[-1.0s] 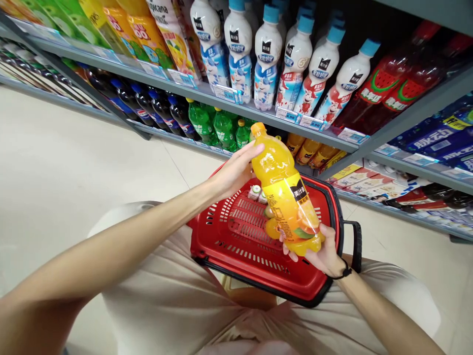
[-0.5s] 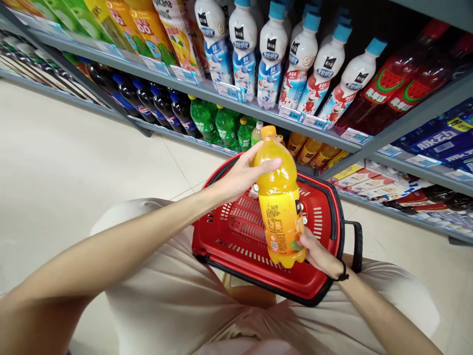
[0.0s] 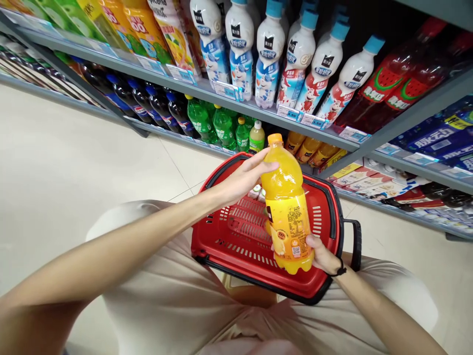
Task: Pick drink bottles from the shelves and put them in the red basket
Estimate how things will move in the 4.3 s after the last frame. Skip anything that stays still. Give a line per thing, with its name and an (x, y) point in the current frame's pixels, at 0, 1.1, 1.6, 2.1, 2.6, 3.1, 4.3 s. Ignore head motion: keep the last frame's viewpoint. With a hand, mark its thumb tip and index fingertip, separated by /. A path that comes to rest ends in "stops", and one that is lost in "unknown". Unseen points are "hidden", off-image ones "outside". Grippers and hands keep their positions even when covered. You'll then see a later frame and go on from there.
large orange juice bottle: (286, 207) (292, 214) (289, 210) (288, 211) (281, 218) (262, 213) (259, 222)
left hand: (283, 165)/(287, 152) (293, 204)/(307, 167) (292, 206)/(307, 165) (291, 205)/(300, 168) (284, 231)/(291, 186) (263, 227)/(270, 208) (254, 172)/(255, 164)

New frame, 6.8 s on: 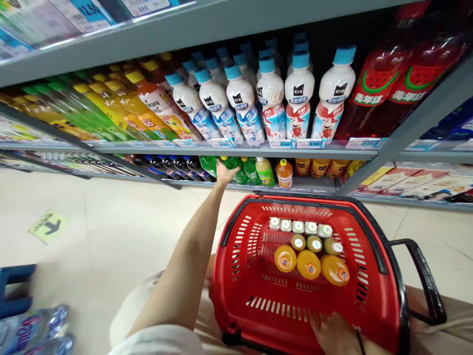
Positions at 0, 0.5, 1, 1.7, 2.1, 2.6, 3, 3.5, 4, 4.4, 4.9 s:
large green Sprite bottle: hidden hidden (161, 214) (278, 315) (278, 291) (267, 300) (262, 302) (263, 301) (268, 296) (270, 309) (262, 298)
right hand: (322, 330)/(308, 317) (315, 340)/(308, 323) (295, 311)/(292, 304) unknown

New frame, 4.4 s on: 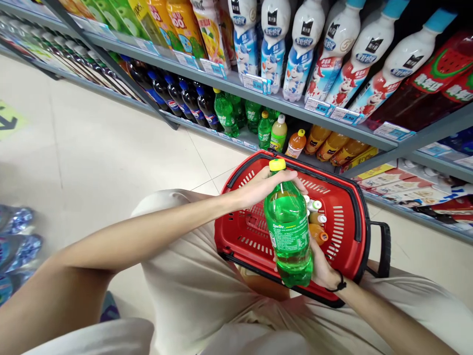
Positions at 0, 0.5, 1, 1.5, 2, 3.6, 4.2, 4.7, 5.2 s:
large green Sprite bottle: (287, 227) (290, 212) (302, 189) (302, 185) (296, 189) (269, 195) (265, 201) (270, 199) (268, 202)
left hand: (303, 173)/(305, 193) (288, 138)/(297, 162) (277, 123)/(288, 142) (276, 125)/(285, 138) (269, 118)/(285, 139) (273, 184)/(275, 180) (267, 201)/(267, 196) (273, 202)/(273, 193) (274, 199)/(270, 191)
right hand: (306, 231)/(281, 235) (316, 231)/(289, 237) (349, 215)/(310, 222) (350, 211)/(314, 224) (340, 217)/(310, 216) (297, 240)/(294, 242) (305, 247)/(305, 245) stops

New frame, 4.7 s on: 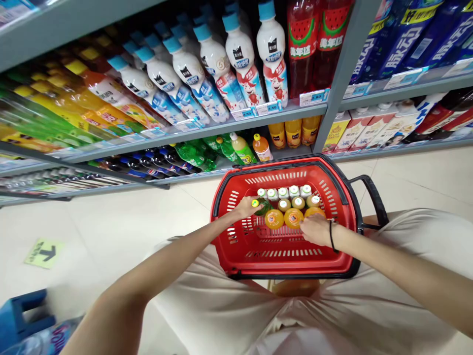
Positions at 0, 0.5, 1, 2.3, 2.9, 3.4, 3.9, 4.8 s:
large green Sprite bottle: (194, 155) (194, 155) (194, 155) hidden hidden (190, 168) (168, 175) (277, 216)
right hand: (305, 232)/(305, 230) (304, 234)/(305, 230) (304, 234)/(304, 230) (305, 230)/(302, 229) (306, 231)/(303, 231) (305, 231)/(302, 229) (287, 230)/(288, 232) (282, 213)/(270, 230)

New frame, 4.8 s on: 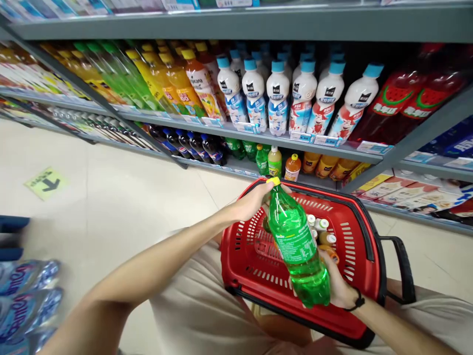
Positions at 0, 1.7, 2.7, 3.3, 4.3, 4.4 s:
large green Sprite bottle: (297, 245) (297, 243) (299, 259) stops
left hand: (277, 179)/(292, 196) (291, 199)/(293, 192) (300, 225)/(293, 220) (299, 222)/(292, 217) stops
right hand: (314, 248)/(292, 259) (313, 245)/(296, 251) (311, 253)/(296, 260) (310, 252)/(297, 254) (310, 251)/(300, 250) (310, 251)/(299, 251)

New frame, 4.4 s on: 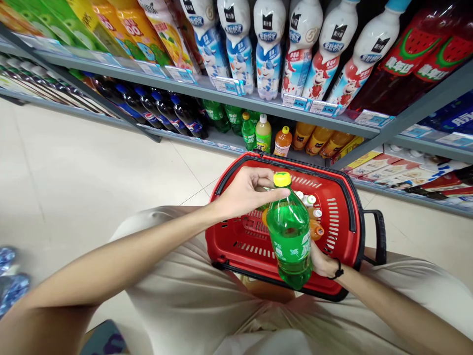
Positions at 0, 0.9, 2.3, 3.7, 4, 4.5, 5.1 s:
large green Sprite bottle: (289, 234) (288, 212) (288, 186) (261, 229) (253, 221) (253, 218) (249, 213)
left hand: (291, 196)/(282, 192) (276, 150)/(266, 161) (258, 132)/(262, 141) (267, 238)/(240, 233) (258, 225)/(239, 217) (248, 221)/(244, 218) (240, 218)/(239, 211)

